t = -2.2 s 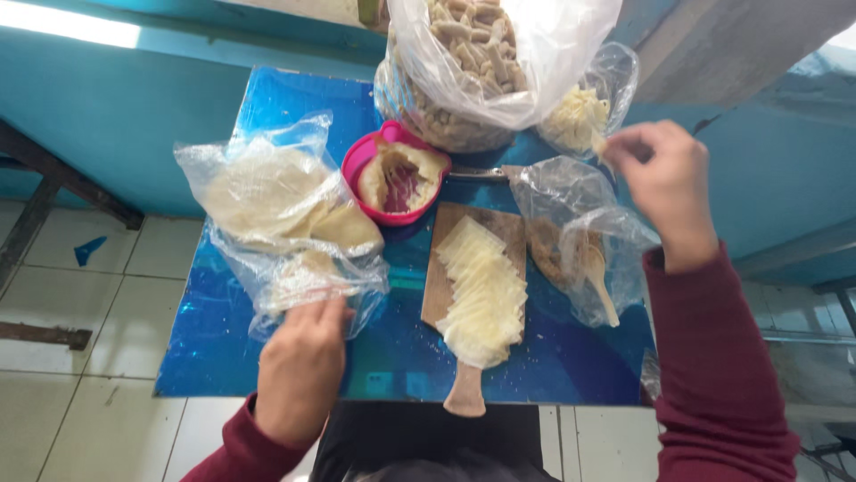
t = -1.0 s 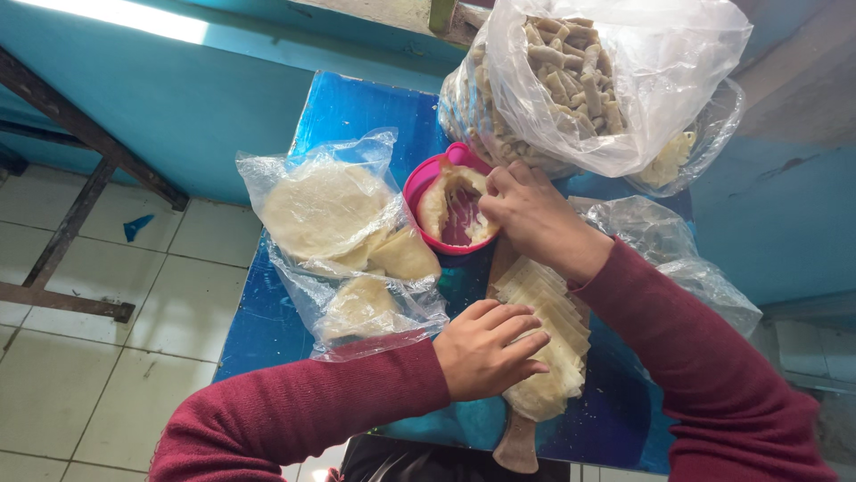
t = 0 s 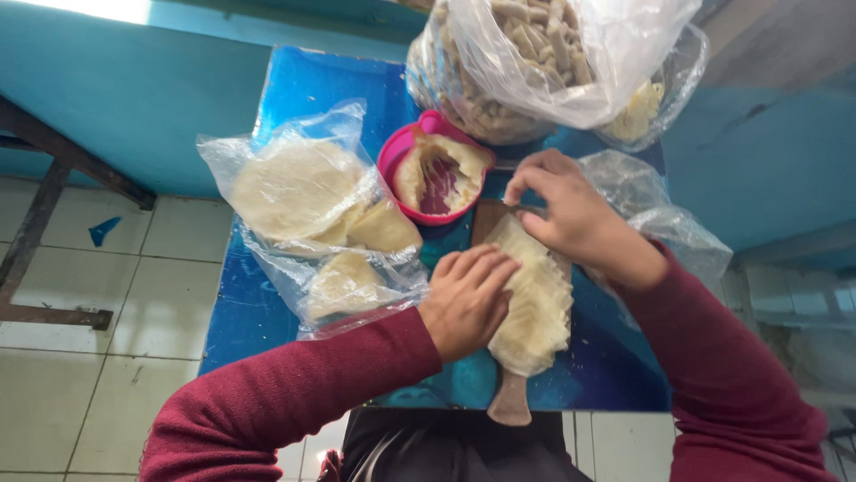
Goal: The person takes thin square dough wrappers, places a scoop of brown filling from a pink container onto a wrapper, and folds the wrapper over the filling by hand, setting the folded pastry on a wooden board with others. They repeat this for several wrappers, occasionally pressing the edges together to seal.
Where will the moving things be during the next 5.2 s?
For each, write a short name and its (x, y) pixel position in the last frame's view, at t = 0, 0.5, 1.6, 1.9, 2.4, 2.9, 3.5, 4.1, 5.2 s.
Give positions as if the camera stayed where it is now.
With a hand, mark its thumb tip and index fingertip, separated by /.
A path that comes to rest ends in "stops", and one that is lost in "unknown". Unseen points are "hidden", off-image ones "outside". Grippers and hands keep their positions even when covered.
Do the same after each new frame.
left hand: (508, 297)/(515, 260) (503, 331)/(505, 268) (502, 324)/(502, 267) stops
right hand: (523, 217)/(515, 200) (575, 351)/(521, 329) (579, 289)/(517, 280) (575, 258)/(536, 236) (482, 211)/(466, 198) (494, 209)/(480, 201) (480, 209)/(474, 198) (472, 206)/(472, 203) (559, 276)/(520, 262)

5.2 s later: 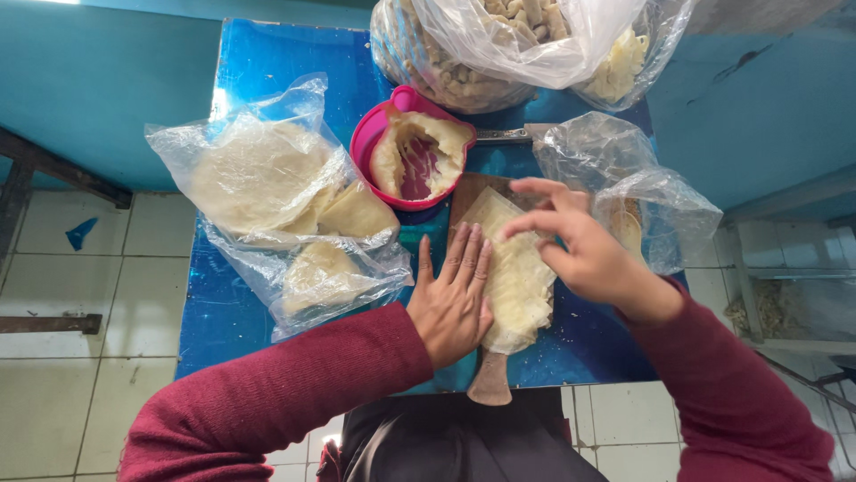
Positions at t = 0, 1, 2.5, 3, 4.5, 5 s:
right hand: (547, 252)/(505, 240) (559, 211)/(502, 195) (537, 194)/(500, 181) (477, 204)/(445, 192) (537, 205)/(487, 197) (527, 233)/(486, 215)

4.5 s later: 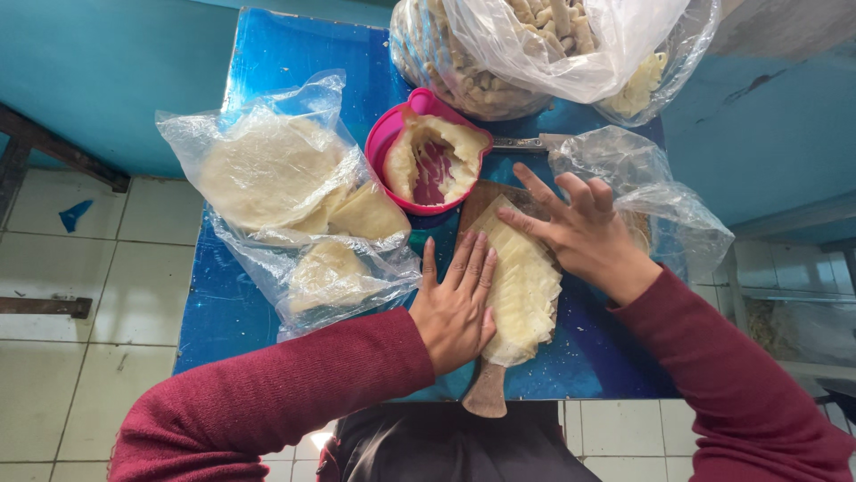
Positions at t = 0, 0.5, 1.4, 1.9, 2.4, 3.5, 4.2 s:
left hand: (489, 311)/(487, 249) (489, 312)/(487, 250) (488, 309)/(483, 247) (489, 298)/(488, 241) (504, 316)/(492, 267) (510, 319)/(496, 265) (514, 319)/(500, 267)
right hand: (547, 218)/(498, 207) (535, 246)/(495, 225) (538, 259)/(497, 242) (539, 216)/(502, 198) (586, 334)/(522, 313) (571, 287)/(528, 272) (655, 279)/(674, 261)

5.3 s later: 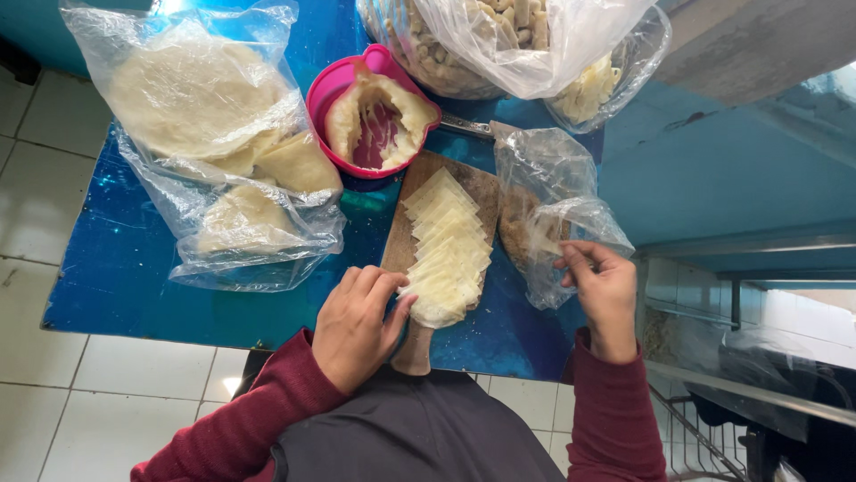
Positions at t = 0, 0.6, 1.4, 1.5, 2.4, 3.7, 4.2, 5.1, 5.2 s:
small cream plastic spoon: (547, 245) (584, 285) (449, 309) (448, 312) (554, 254) stops
thin square dough wrapper: (435, 300) (436, 305) (432, 313) (432, 313) (439, 312) (432, 317) (426, 320) (431, 312) (429, 311)
left hand: (411, 300)/(403, 282) (414, 313)/(404, 298) (412, 310)/(415, 286) (412, 308)/(415, 283) (414, 319)/(432, 295) (408, 327)/(435, 297) (405, 331)/(421, 312) (417, 319)/(421, 303) (420, 314)/(420, 301)
right hand: (566, 249)/(562, 244) (618, 308)/(611, 299) (481, 344)/(481, 333) (484, 347)/(478, 334) (554, 285)/(568, 279) (441, 325)/(455, 311) (436, 338)/(430, 319) (436, 311)/(440, 313) (435, 310)/(441, 314)

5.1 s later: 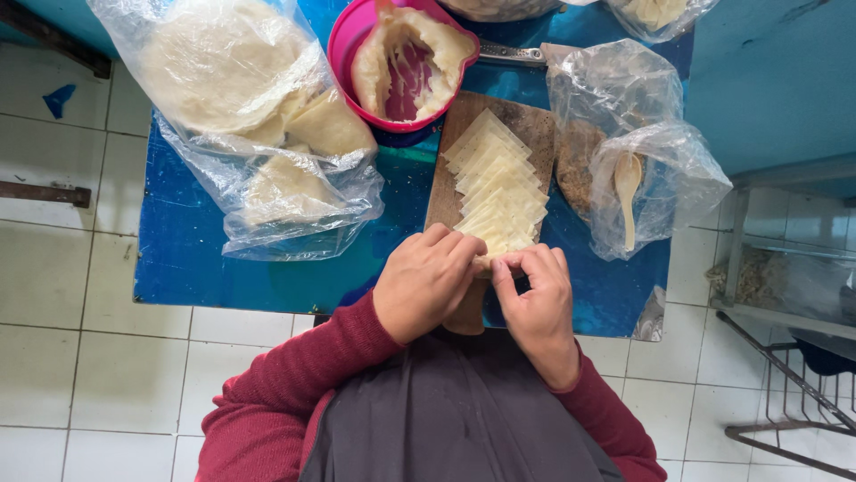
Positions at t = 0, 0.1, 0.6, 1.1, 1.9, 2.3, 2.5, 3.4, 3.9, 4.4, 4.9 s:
thin square dough wrapper: (491, 264) (489, 263) (489, 263) (491, 263) (489, 258) (494, 255) (490, 252) (497, 240) (495, 229) (514, 217) (550, 235)
left hand: (476, 272)/(480, 255) (479, 266)/(478, 253) (476, 262)/(480, 254) (473, 270)/(476, 258) (471, 260)/(475, 247) (475, 258)/(474, 248) (474, 258)/(476, 246) (473, 250)/(481, 240) (475, 245)/(484, 225) (486, 251)/(501, 211) (502, 237)/(525, 216)
right hand: (496, 262)/(501, 264) (495, 261)/(502, 265) (495, 260)/(508, 258) (494, 271)/(494, 254) (501, 265)/(493, 250) (499, 259)/(497, 246) (499, 258)/(496, 247) (504, 248)/(500, 237) (506, 252)/(500, 225) (522, 229)/(519, 216) (634, 220)/(650, 211)

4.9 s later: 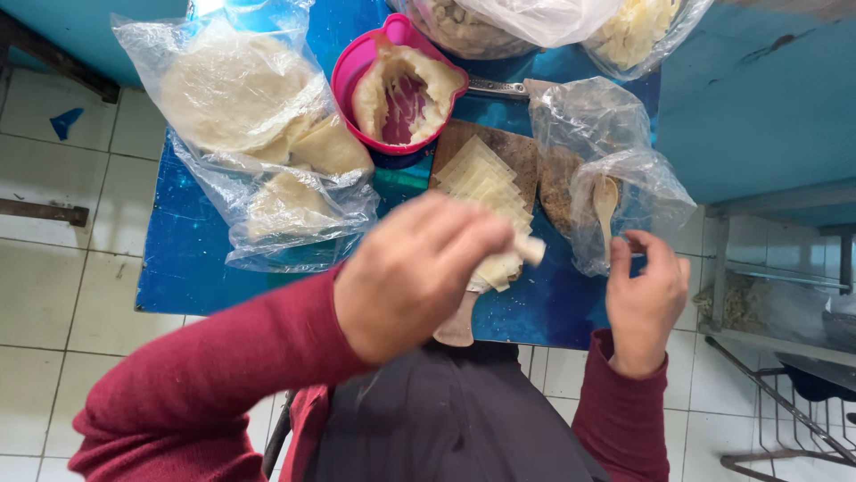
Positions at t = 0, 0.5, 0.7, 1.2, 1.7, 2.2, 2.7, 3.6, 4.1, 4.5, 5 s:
small cream plastic spoon: (605, 212) (610, 217) (610, 217) (605, 217) (606, 256) (500, 268) (495, 270) (607, 220) stops
thin square dough wrapper: (498, 272) (498, 272) (498, 272) (479, 267) (479, 268) (476, 274) (474, 272) (478, 269) (486, 275) stops
right hand: (612, 240)/(626, 232) (621, 240)/(631, 228) (630, 241)/(637, 225) (636, 231)/(629, 223) (655, 278)/(647, 265) (540, 292)/(539, 278) (541, 310)/(530, 292) (587, 266)/(608, 262) (504, 290)/(511, 284) stops

